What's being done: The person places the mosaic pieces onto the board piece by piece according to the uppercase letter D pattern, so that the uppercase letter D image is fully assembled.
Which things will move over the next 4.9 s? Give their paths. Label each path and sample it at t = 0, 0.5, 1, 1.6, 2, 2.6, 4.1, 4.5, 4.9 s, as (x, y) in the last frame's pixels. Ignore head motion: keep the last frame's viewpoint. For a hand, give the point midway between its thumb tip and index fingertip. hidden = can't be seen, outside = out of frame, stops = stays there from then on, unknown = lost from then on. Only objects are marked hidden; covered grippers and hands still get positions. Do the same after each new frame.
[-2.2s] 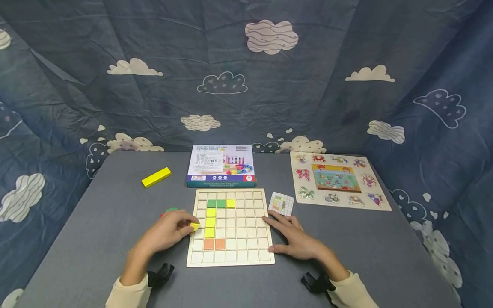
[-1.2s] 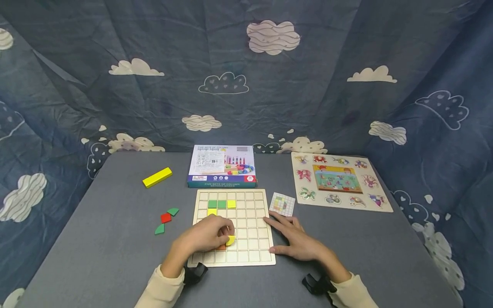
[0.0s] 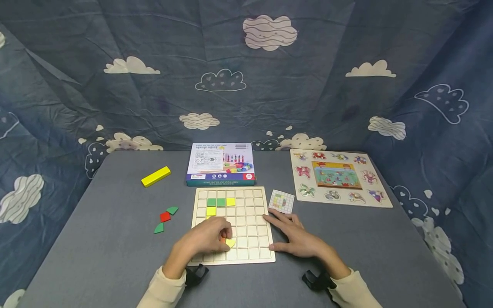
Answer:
left hand: (235, 242) (236, 242) (235, 242) (234, 242) (233, 241) (232, 241) (201, 216) (191, 214) (181, 211)

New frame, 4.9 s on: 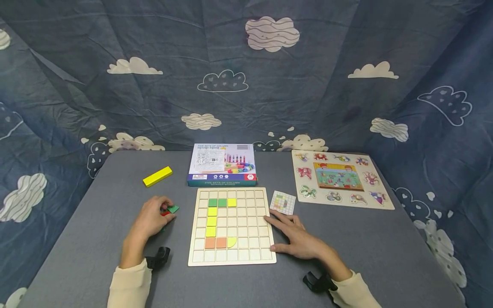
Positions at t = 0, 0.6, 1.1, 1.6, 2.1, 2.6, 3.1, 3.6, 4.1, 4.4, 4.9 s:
green quarter-circle tile: (173, 209) (175, 210) (172, 208) (176, 206) (179, 207) (181, 205) (199, 208) (218, 215) (230, 222) (234, 223) (237, 230)
left hand: (182, 211) (181, 212) (178, 209) (182, 206) (186, 205) (190, 201) (208, 206) (225, 214) (237, 218) (242, 219) (244, 227)

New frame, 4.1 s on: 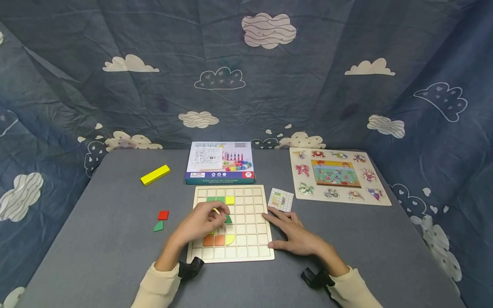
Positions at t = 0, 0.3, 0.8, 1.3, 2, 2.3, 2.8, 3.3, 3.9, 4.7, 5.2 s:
green quarter-circle tile: (228, 220) (232, 220) (235, 227) (240, 228) stops
left hand: (235, 216) (240, 216) (242, 224) (247, 225) (246, 227) (245, 227) (245, 228) (244, 228) (234, 223) (186, 200) (176, 205)

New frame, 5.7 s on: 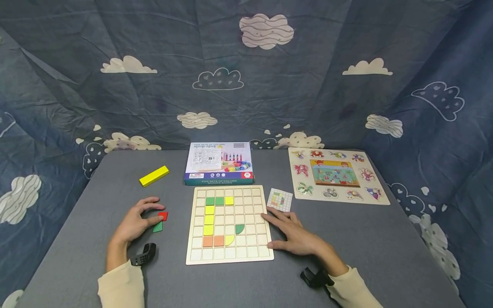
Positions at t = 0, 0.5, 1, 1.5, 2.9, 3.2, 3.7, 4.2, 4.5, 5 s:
red square tile: (163, 216) (164, 215) (164, 213) (165, 209) (234, 213) (237, 218) stops
left hand: (173, 212) (172, 213) (173, 213) (173, 210) (242, 214) (245, 217) (247, 218) (246, 217) (244, 217) (235, 214)

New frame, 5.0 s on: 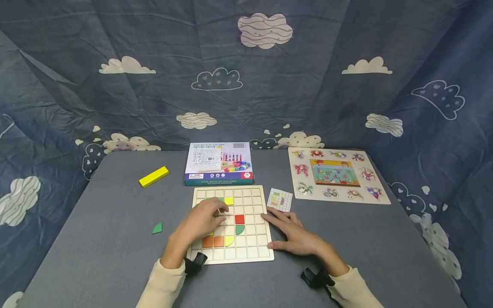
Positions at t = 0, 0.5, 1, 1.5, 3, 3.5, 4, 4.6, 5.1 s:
green quarter-circle tile: (157, 228) (157, 228) (157, 228) (158, 227) (161, 224) (166, 219) (185, 210) (209, 208) (222, 205)
left hand: (235, 215) (201, 211) (171, 218) (168, 225) (171, 225) (174, 220) (193, 210) (217, 209) (231, 207)

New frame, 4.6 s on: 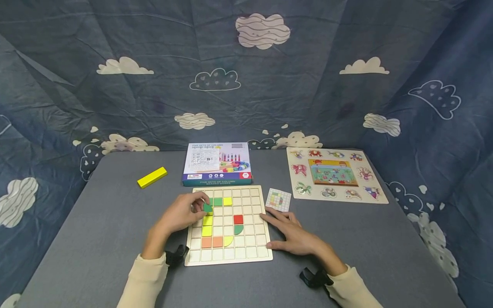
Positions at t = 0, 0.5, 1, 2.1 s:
green quarter-circle tile: (208, 208) (221, 205) (236, 205) (237, 210)
left hand: (215, 209) (229, 207) (244, 206) (241, 207)

